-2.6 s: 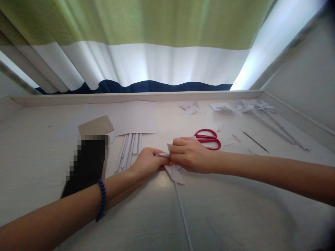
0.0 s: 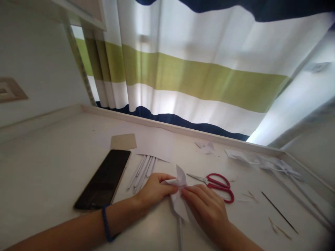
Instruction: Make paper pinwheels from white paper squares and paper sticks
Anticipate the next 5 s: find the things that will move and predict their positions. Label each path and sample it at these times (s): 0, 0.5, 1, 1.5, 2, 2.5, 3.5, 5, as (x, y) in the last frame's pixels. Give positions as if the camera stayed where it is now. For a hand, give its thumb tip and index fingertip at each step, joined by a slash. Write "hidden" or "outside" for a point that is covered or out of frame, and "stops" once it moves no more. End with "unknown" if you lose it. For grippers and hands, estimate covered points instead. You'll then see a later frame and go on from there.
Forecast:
white paper pinwheel: (180, 188) (178, 190) (180, 190) (179, 190) (179, 192) (179, 194) (179, 189) (198, 178)
rolled white paper stick: (180, 234) (175, 236) (176, 236) (177, 236) (176, 236) (180, 242) (188, 240) (179, 220)
left hand: (179, 191)/(181, 185) (180, 193)/(182, 190) (182, 192)/(183, 189) (182, 192)/(183, 191) (181, 193)/(183, 191) (178, 194)/(183, 193) (179, 194)/(181, 197) (197, 179)/(190, 162)
right hand: (187, 198)/(182, 193) (186, 196)/(182, 192) (188, 194)/(183, 191) (187, 193)/(182, 191) (185, 196)/(181, 194) (185, 196)/(181, 200) (178, 199)/(178, 197) (200, 173)/(196, 178)

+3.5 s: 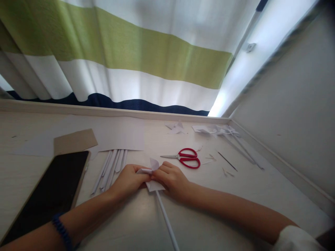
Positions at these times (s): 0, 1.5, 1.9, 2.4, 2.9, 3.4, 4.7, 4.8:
white paper pinwheel: (152, 174) (164, 159) (163, 163) (165, 165) (178, 153) (180, 145) (177, 150) (176, 150)
rolled white paper stick: (165, 215) (148, 207) (147, 212) (142, 214) (98, 217) (29, 222) (12, 226) (18, 220)
left hand: (153, 178)/(155, 181) (162, 161)/(156, 146) (161, 165)/(154, 145) (165, 164)/(155, 145) (172, 157)/(171, 170) (174, 151)/(173, 159) (175, 154)/(173, 161) (174, 155)/(172, 161)
right hand: (152, 183)/(153, 182) (165, 154)/(164, 160) (163, 159)/(163, 166) (167, 166)/(163, 170) (176, 161)/(175, 160) (179, 149)/(174, 145) (176, 154)/(171, 151) (175, 154)/(170, 151)

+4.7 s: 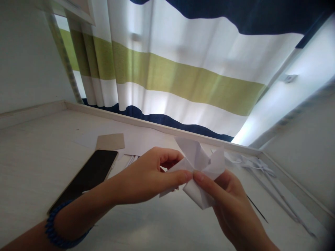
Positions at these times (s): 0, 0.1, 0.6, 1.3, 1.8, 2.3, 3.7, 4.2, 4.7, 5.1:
white paper pinwheel: (196, 172) (195, 171) (192, 171) (191, 163) (189, 159) (191, 160) (217, 189) (218, 195) (213, 182) (205, 172)
rolled white paper stick: (89, 191) (92, 188) (96, 187) (103, 182) (102, 185) (102, 189) hidden (126, 176) (121, 171) (126, 171)
short wooden toothpick: hidden hidden hidden hidden (202, 176) (193, 168) hidden hidden hidden hidden
left hand: (194, 175)/(191, 180) (193, 175)/(190, 181) (186, 172)/(189, 177) (188, 163)/(191, 163) (186, 158)/(188, 159) (191, 162)/(195, 164) (187, 226)/(200, 194) (201, 226)/(210, 219) (181, 196)/(199, 181) (182, 178)/(196, 167)
right hand: (195, 175)/(189, 170) (194, 175)/(188, 170) (192, 174)/(188, 170) (195, 170)/(194, 159) (215, 200)/(203, 188) (205, 202)/(199, 183) unknown

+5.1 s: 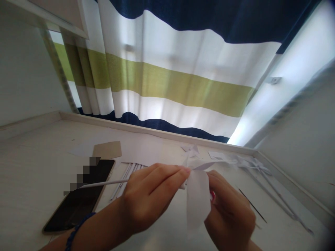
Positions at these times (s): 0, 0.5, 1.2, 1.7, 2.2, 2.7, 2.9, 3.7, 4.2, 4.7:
white paper pinwheel: (198, 178) (197, 180) (181, 160) (185, 168) (182, 167) (171, 177) stops
rolled white paper stick: (123, 181) (123, 184) hidden hidden hidden (131, 228) stops
left hand: (177, 186)/(189, 174) (180, 185)/(190, 174) (179, 161)/(178, 153) (185, 167)/(183, 167) (183, 167)/(184, 167) (169, 173)/(171, 172) (171, 175)/(171, 176) (173, 176)/(173, 175) (174, 175)/(174, 176) (174, 174)/(175, 172)
right hand: (200, 188)/(192, 186) (191, 191)/(188, 178) (217, 166)/(220, 156) (201, 174)/(193, 176) (183, 167)/(180, 169) (170, 177)/(171, 182) (171, 176)/(171, 179) (172, 175)/(172, 177) stops

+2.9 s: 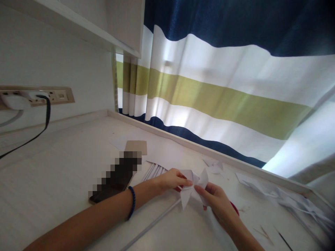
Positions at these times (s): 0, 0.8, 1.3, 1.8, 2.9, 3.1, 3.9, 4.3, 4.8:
white paper pinwheel: (193, 186) (195, 185) (195, 185) (195, 186) (203, 180) (194, 165) (190, 159) (200, 190) (213, 208)
rolled white paper stick: (154, 222) (154, 222) (154, 222) (154, 222) (154, 222) (154, 222) (157, 207) (160, 183) (208, 178)
left hand: (194, 185)/(193, 186) (197, 185)/(196, 185) (199, 185)/(198, 186) (199, 184)/(198, 183) (204, 179)/(205, 174) (196, 167)/(196, 163) (192, 158)/(192, 155) (201, 189)/(205, 182) (209, 206)/(213, 206)
right hand: (194, 186)/(192, 189) (196, 185)/(194, 187) (197, 186)/(194, 187) (197, 185)/(193, 185) (210, 183)/(201, 180) (212, 180)/(206, 173) (195, 198)/(187, 195) (211, 182)/(207, 177) (221, 184)/(217, 178)

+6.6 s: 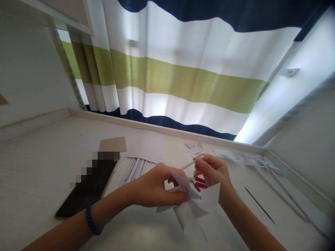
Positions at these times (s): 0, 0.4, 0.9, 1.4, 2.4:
white paper pinwheel: (191, 198) (192, 199) (199, 200) (168, 187) (188, 209)
rolled white paper stick: (183, 168) (178, 170) (170, 176) (196, 168) (195, 181)
short wooden toothpick: (196, 160) (199, 160) (212, 154) (210, 156) (209, 161)
left hand: (188, 199)/(192, 199) (185, 198)/(194, 199) (189, 202)/(192, 197) (173, 171)/(167, 179) (181, 210)/(178, 195)
right hand: (196, 161)/(195, 161) (198, 161)/(197, 159) (214, 163)/(215, 145) (220, 171)/(219, 161) (222, 179)/(216, 166)

